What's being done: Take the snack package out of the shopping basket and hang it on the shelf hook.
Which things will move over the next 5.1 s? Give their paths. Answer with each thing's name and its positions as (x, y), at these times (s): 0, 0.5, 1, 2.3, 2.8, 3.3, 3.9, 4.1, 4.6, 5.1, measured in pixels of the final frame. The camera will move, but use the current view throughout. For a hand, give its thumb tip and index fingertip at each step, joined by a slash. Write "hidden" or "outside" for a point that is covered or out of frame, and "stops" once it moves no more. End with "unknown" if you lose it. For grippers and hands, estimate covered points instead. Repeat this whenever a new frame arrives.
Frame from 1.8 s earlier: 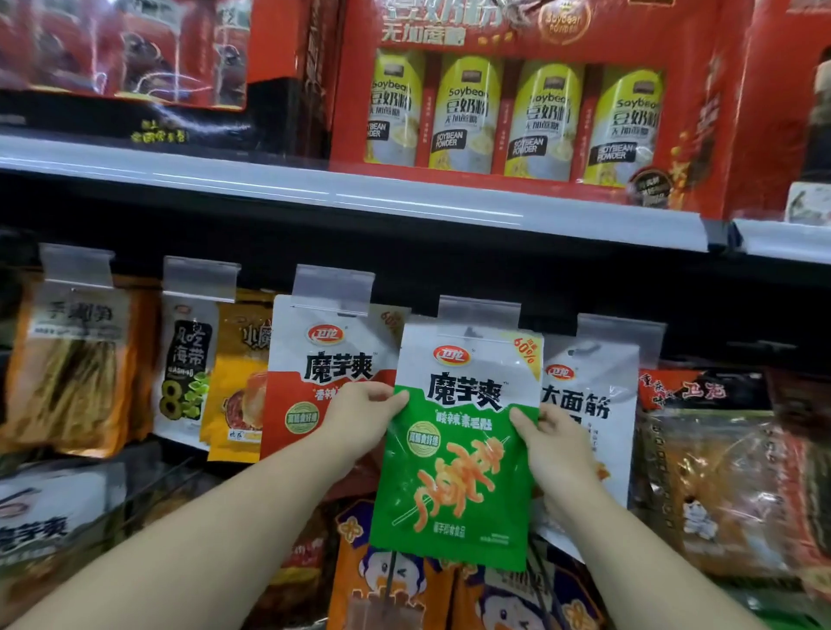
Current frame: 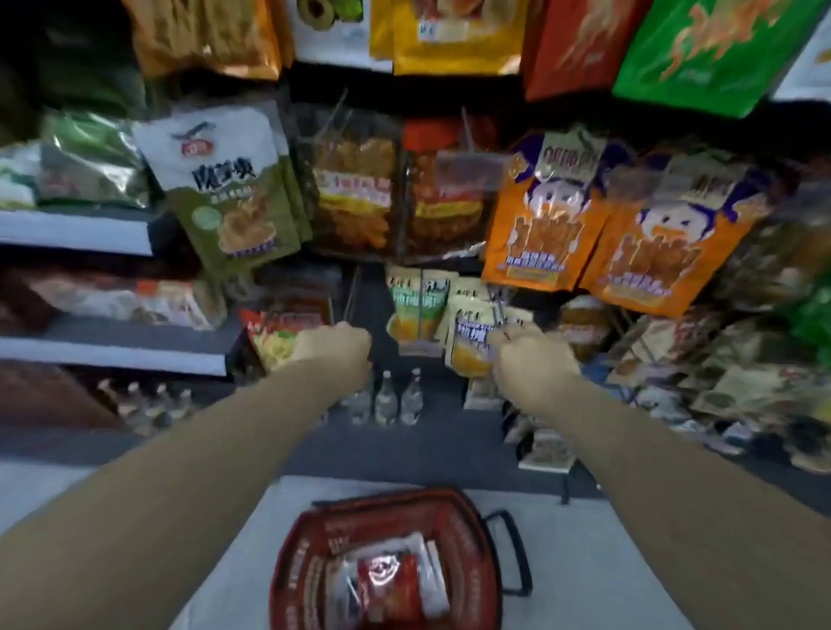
red and white konjac snack packet: (379, 587) (379, 587) (370, 596) (380, 571) (380, 523) (367, 321) (505, 10) outside outside outside

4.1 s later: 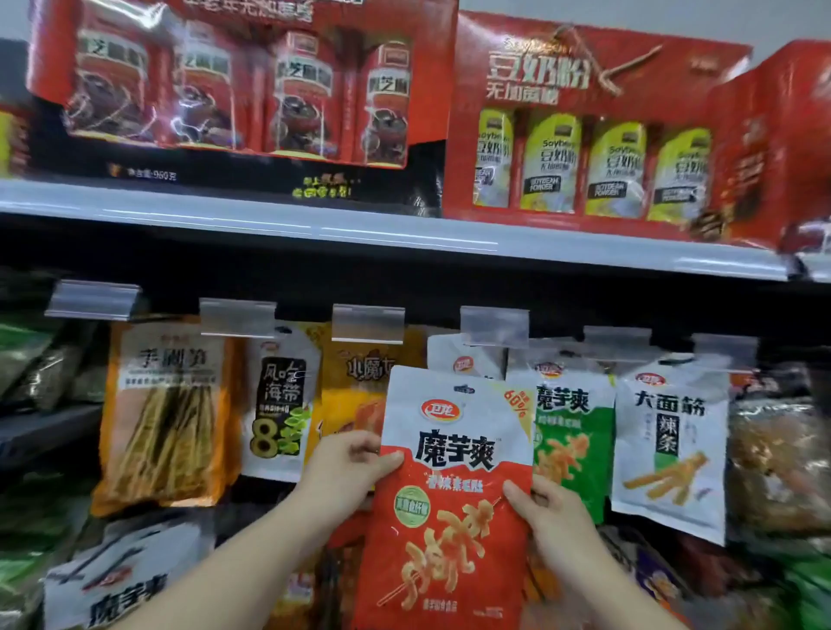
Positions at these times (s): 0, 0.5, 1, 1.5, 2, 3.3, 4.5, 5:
red and white konjac snack packet: (448, 504) (487, 430) (482, 421) (489, 435) (476, 428) hidden hidden hidden
left hand: (403, 454)/(398, 464) (434, 385)/(431, 396) (430, 383)/(432, 392) (438, 365)/(437, 384) (431, 348)/(423, 374) outside unknown
right hand: (503, 487)/(491, 487) (533, 400)/(515, 409) (527, 398)/(511, 402) (533, 400)/(524, 409) (516, 403)/(511, 409) outside outside outside

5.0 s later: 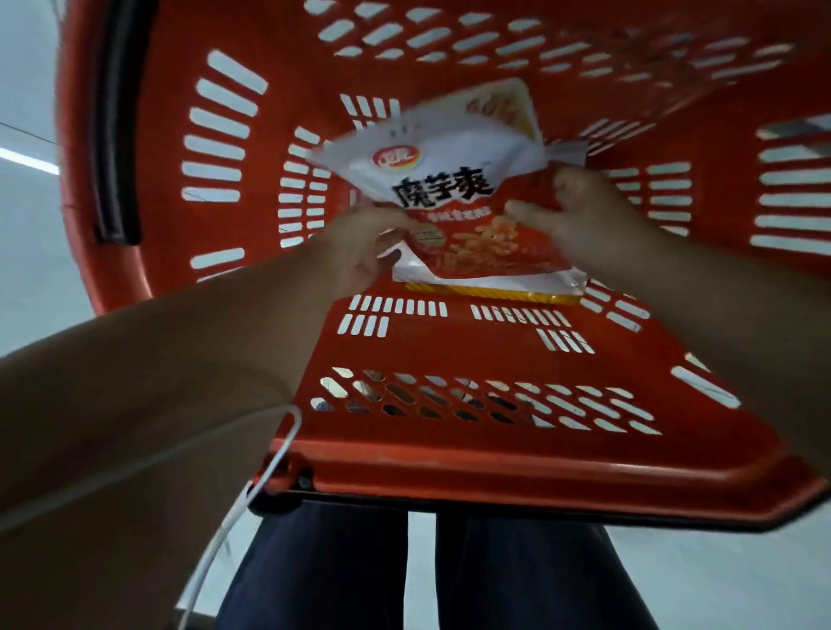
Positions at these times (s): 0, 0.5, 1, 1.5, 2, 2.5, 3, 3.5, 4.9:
red and white konjac snack packet: (448, 197) outside hidden hidden hidden hidden hidden hidden hidden
left hand: (421, 233)/(418, 212) outside unknown
right hand: (502, 204)/(495, 186) (769, 45)/(728, 39) unknown

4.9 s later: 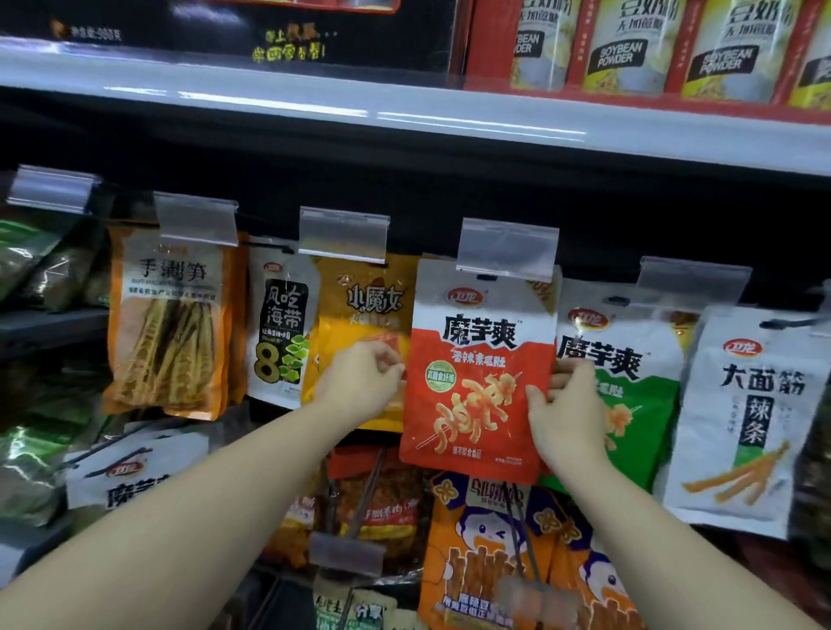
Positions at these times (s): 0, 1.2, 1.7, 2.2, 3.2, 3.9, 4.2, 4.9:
red and white konjac snack packet: (478, 370) hidden hidden hidden hidden hidden (496, 382) (496, 382)
white kelp snack packet: outside outside outside outside outside outside outside (253, 440)
right hand: (531, 381)/(550, 364) outside outside outside outside outside outside (260, 411)/(254, 435)

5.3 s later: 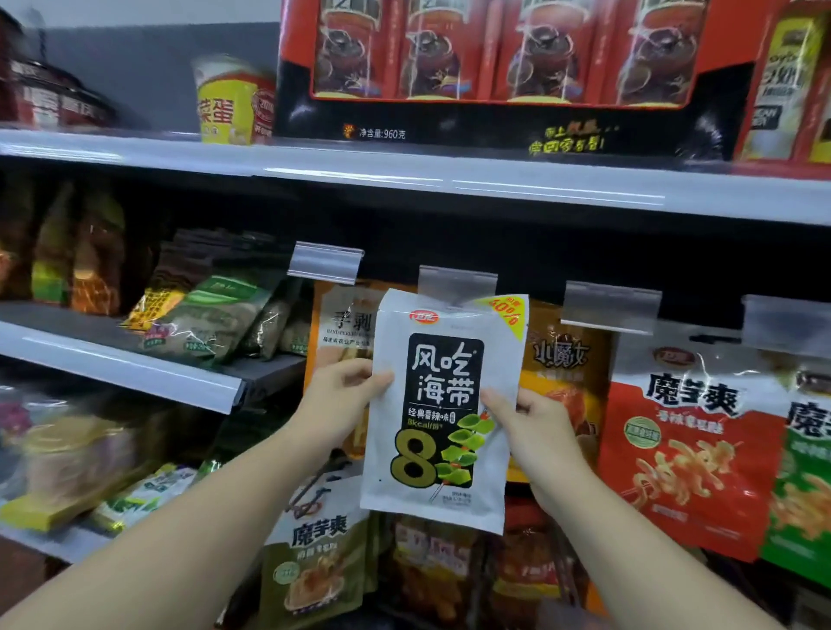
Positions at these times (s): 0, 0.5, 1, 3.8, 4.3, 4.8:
left hand: (389, 367)/(400, 374) (386, 360)/(397, 363) (394, 367)/(402, 375) outside outside outside
right hand: (484, 388)/(474, 395) (480, 387)/(469, 389) (478, 390)/(467, 397) outside outside outside

